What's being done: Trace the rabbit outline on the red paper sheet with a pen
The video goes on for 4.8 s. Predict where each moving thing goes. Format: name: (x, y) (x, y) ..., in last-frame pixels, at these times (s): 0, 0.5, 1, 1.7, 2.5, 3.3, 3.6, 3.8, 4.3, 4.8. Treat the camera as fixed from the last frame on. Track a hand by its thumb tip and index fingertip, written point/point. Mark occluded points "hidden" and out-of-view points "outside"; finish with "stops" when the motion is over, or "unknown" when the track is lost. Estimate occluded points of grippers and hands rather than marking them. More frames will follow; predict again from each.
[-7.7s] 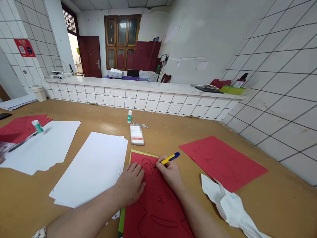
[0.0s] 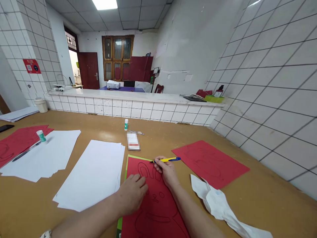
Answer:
yellow and blue pen-like craft knife: (166, 160) (165, 166) (162, 167) stops
left hand: (141, 191)/(144, 189) (143, 194)/(144, 193) (134, 187)/(140, 184) (135, 187)/(139, 185) stops
right hand: (154, 158)/(156, 160) (153, 167)/(155, 168) (153, 171)/(153, 171) (152, 171)/(153, 172) (152, 171)/(153, 172) (153, 173)/(152, 173) stops

